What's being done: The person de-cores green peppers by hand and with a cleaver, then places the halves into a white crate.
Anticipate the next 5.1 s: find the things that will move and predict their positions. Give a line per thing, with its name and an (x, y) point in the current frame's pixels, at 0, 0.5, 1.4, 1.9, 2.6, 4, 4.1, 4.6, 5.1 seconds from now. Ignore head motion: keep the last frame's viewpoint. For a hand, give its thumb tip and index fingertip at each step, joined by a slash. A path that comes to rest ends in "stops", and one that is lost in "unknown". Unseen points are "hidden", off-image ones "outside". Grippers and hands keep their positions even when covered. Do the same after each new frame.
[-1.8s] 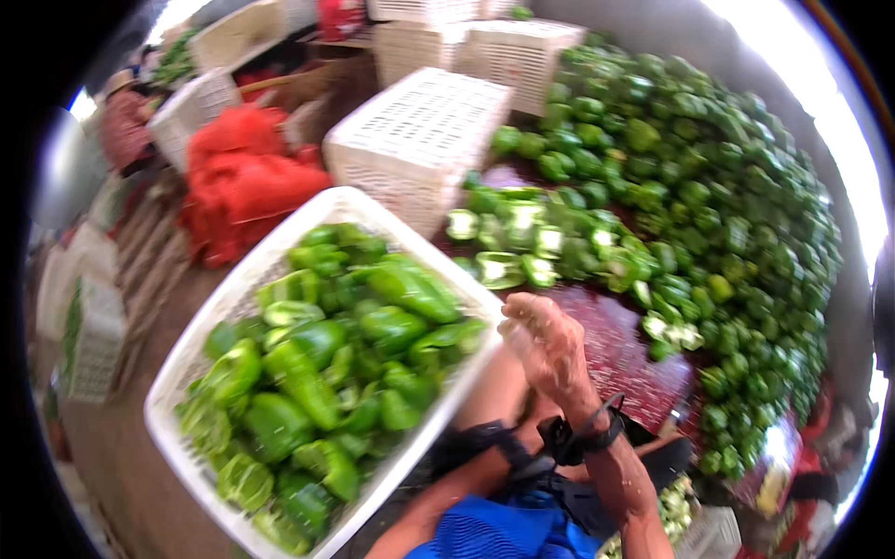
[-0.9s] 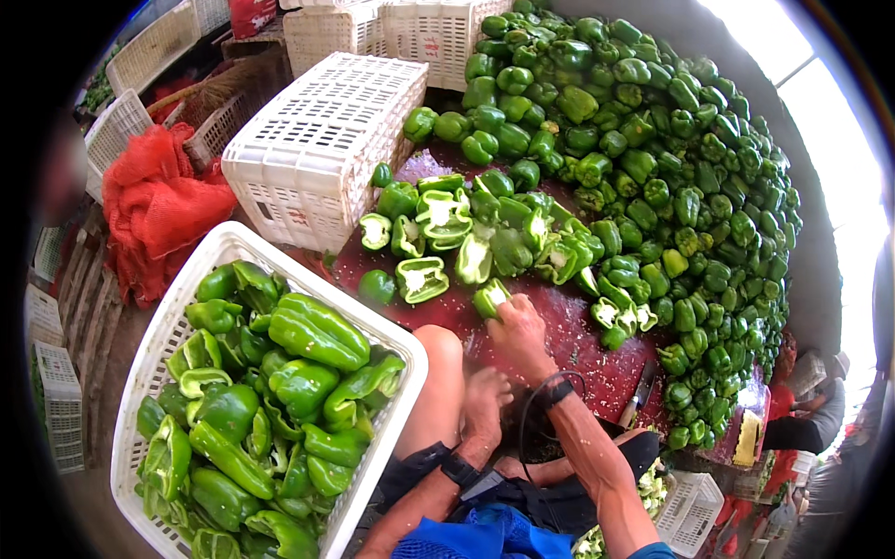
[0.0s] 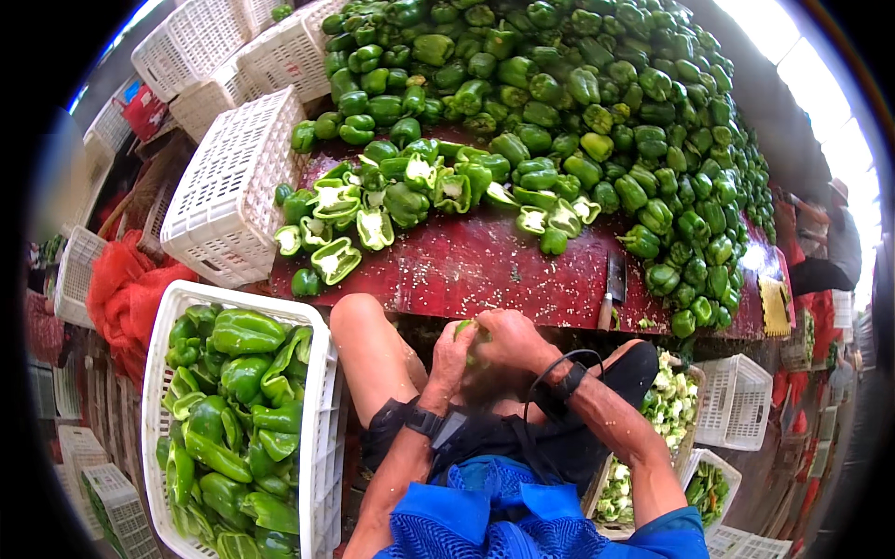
large green pepper half: (468, 340) (471, 348) (482, 351) (489, 365) (497, 346) (476, 328) (471, 333) (467, 332) (455, 324)
left hand: (468, 325)/(475, 325) (482, 341)/(474, 333) (487, 364)/(487, 339) (480, 353)/(495, 339) (496, 363)/(499, 325) (470, 327)/(481, 306) (479, 332)/(486, 313) (429, 307)/(467, 290) (420, 313)/(460, 295)
right hand: (479, 343)/(484, 332) (475, 348)/(481, 334) (490, 358)/(494, 346) (545, 343)/(530, 337) (508, 357)/(510, 355) (506, 329)/(494, 318) (487, 333)/(485, 313) (469, 346)/(494, 299) (461, 335)/(474, 302)

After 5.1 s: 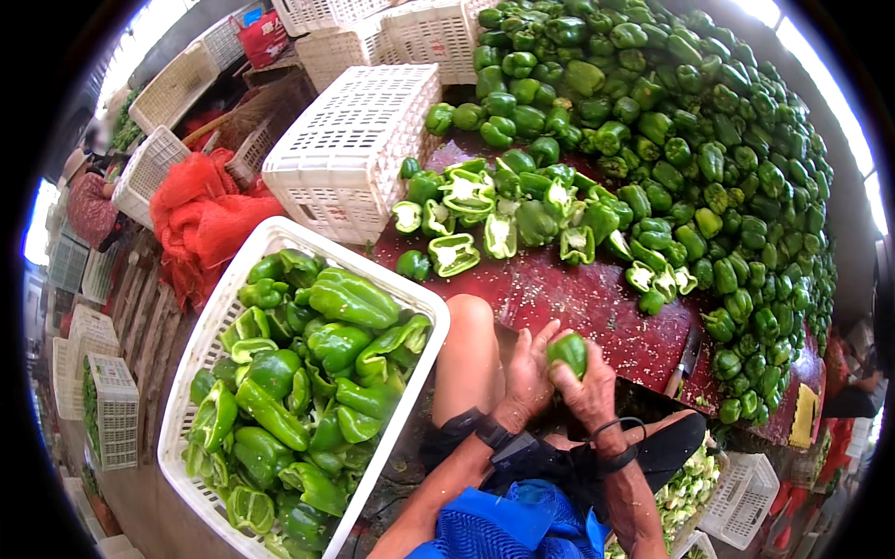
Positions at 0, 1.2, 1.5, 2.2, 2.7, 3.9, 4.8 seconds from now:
large green pepper half: (566, 355) (295, 400) stops
narrow green pepper half: (499, 236) (537, 282) (545, 353) (555, 384) (545, 387) (554, 366) (590, 343)
left hand: (523, 331)/(561, 326) (510, 338)/(516, 333) (528, 334)/(539, 329) (559, 354)/(571, 360) (554, 355)/(563, 365) (554, 363)/(565, 350) (554, 339)/(557, 336)
right hand: (561, 365)/(579, 337) (529, 300)/(547, 296) (543, 379)/(553, 368) (562, 395)/(569, 371) (556, 381)/(561, 372) (562, 382)/(573, 361) (578, 351)/(589, 340)

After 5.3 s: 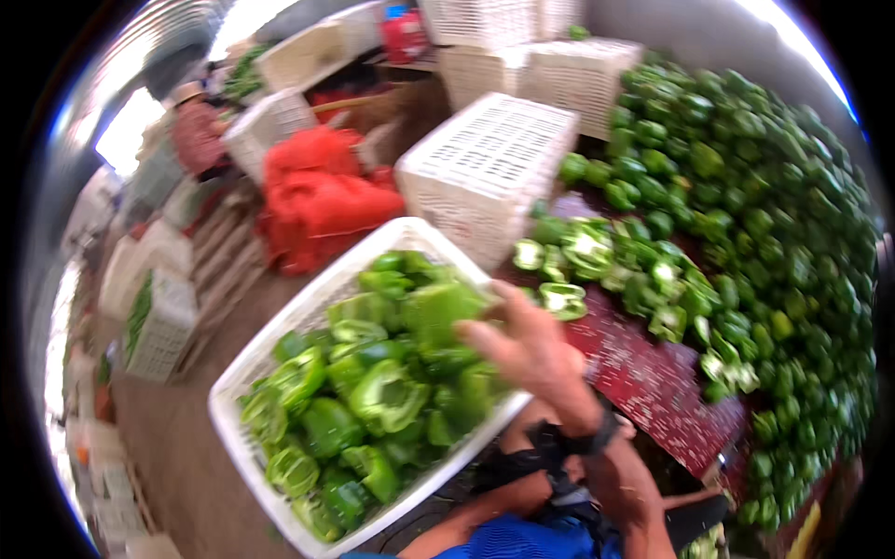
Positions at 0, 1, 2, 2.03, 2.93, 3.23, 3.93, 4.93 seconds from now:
narrow green pepper half: (445, 310) (402, 309) stops
dark green pepper half: (640, 296) (640, 311) (611, 448) (612, 448) (618, 452) (626, 457) (612, 463) (653, 459)
pale pepper core with seeds: hidden hidden (614, 435) (615, 436) (627, 431) (656, 437) hidden hidden
left hand: (631, 422)/(632, 421) (618, 416)/(619, 415) (609, 425)/(614, 422) (610, 430)/(615, 425) (619, 432)/(627, 420) (628, 435)/(639, 425) (617, 439)/(624, 435) (641, 469)/(658, 438)
right hand: (481, 330)/(490, 291) (635, 326)/(656, 306) (613, 453)/(624, 442) (613, 453)/(624, 442) (629, 439)/(632, 438) (650, 440)/(643, 439) (624, 449)/(628, 447) (638, 461)/(640, 466)

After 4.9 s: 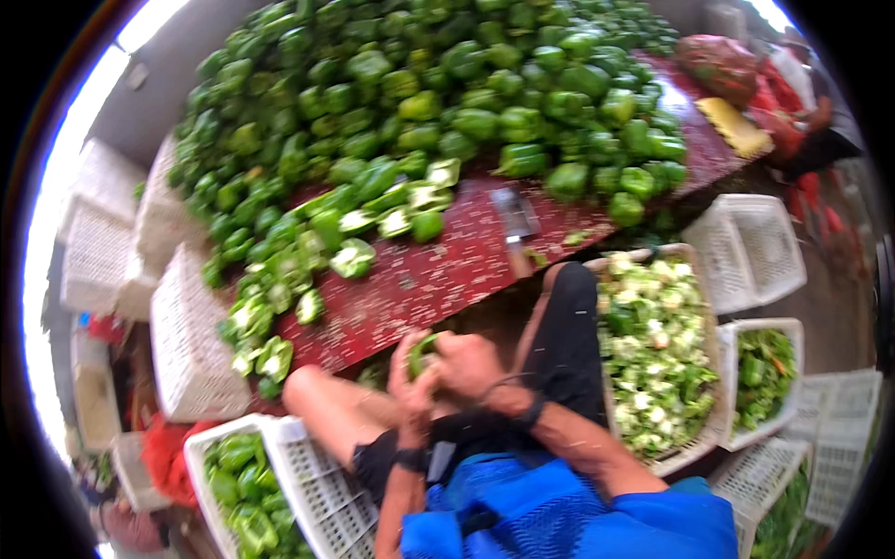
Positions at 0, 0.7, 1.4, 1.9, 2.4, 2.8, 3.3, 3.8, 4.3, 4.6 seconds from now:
dark green pepper half: (421, 355) (412, 362) (386, 366) (433, 355) (433, 360) (446, 368) (444, 367) (355, 397) hidden hidden
pale pepper core with seeds: hidden hidden hidden hidden hidden hidden hidden hidden (440, 365) (593, 266)
left hand: (430, 368)/(413, 334) (424, 377)/(410, 345) (369, 362)/(376, 342) (426, 364)/(432, 333) (431, 364)/(440, 343) (423, 356)/(440, 341) (444, 367)/(448, 346) (325, 416)/(300, 392) (242, 557)/(216, 550) (352, 495)/(332, 471)
right hand: (433, 360)/(447, 355) (420, 362)/(435, 363) (439, 376)/(444, 371) (447, 379)/(451, 372) (431, 382)/(429, 373) (450, 391)/(454, 387) (440, 387)/(438, 383) (456, 377)/(455, 377) (438, 363)/(441, 364) (584, 290)/(585, 289)

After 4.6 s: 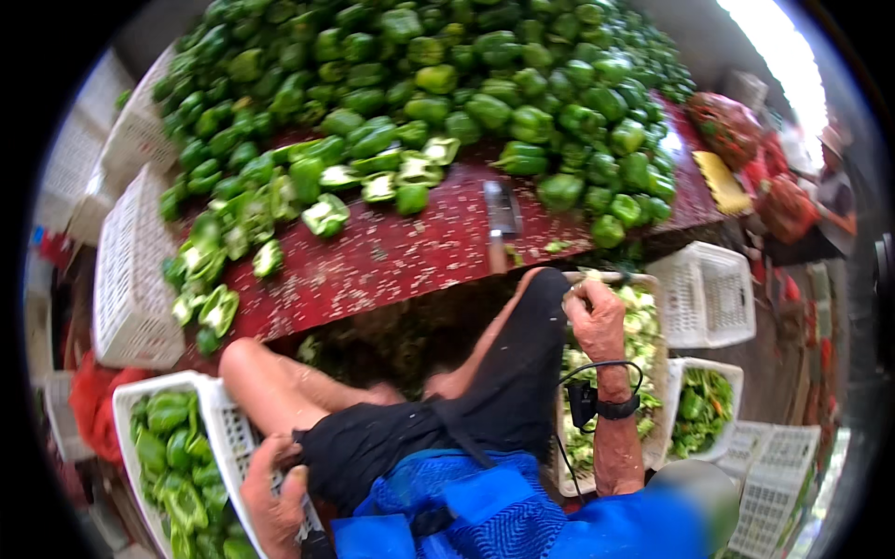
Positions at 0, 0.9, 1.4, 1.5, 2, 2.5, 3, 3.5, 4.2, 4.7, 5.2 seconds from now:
pale green pepper half: hidden hidden (379, 386) (373, 382) (351, 364) (370, 371) (353, 362) (311, 353) (230, 525) stops
blocky green pepper half: (324, 215) (324, 215) (324, 215) (324, 215) (324, 215) (324, 215) (324, 215) (324, 215) (324, 215) (356, 210) (340, 360)
left hand: (296, 474)/(276, 443) (375, 418)/(358, 390) (355, 333)/(374, 315) (362, 341)/(382, 329) (326, 355)/(347, 342) (359, 359)/(372, 348) (340, 358)/(346, 334) (301, 357)/(325, 321) (344, 350)/(354, 335) (346, 360)/(355, 347) (310, 354)/(324, 334)
right hand: (573, 304)/(573, 302) (441, 268)/(447, 270) (294, 417)/(300, 420) (302, 416)/(307, 421) (363, 376)/(362, 345) (378, 359)/(386, 350) (366, 359)/(365, 361) (333, 342)/(325, 329) (348, 257)/(347, 253) (365, 210)/(371, 210) (355, 356)/(361, 350)

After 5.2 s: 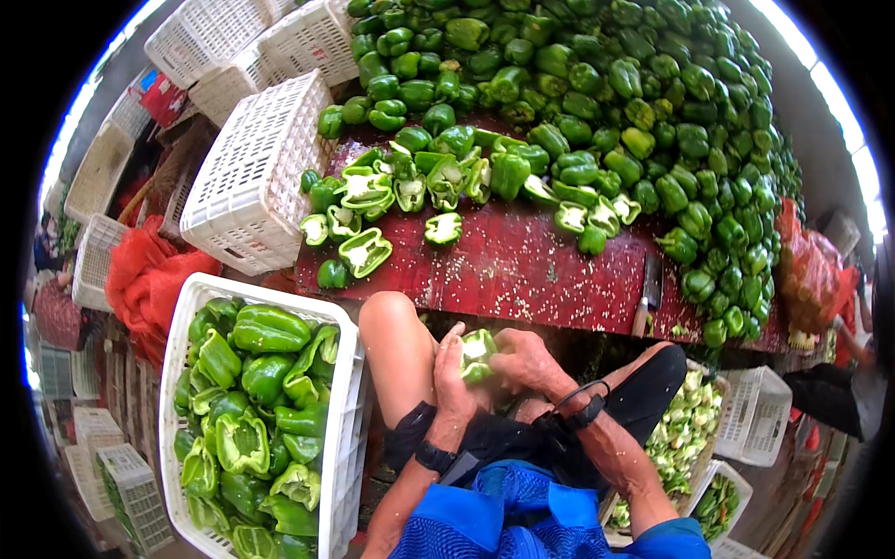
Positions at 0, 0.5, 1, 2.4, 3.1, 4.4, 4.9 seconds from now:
blocky green pepper half: (477, 356) (486, 386) (491, 382) (485, 373) (507, 386) (219, 525) (219, 525)
left hand: (450, 340)/(464, 326) (476, 345)/(488, 348) (488, 349)/(495, 342) (456, 351)/(481, 336) (481, 369)/(506, 334) (498, 342)/(503, 329) (498, 348)/(505, 348)
right hand: (495, 358)/(496, 354) (488, 381)/(491, 362) (488, 368)/(491, 348) (488, 399)/(488, 394) (516, 387)/(503, 383) (273, 488)/(236, 436) (388, 244)/(379, 237)

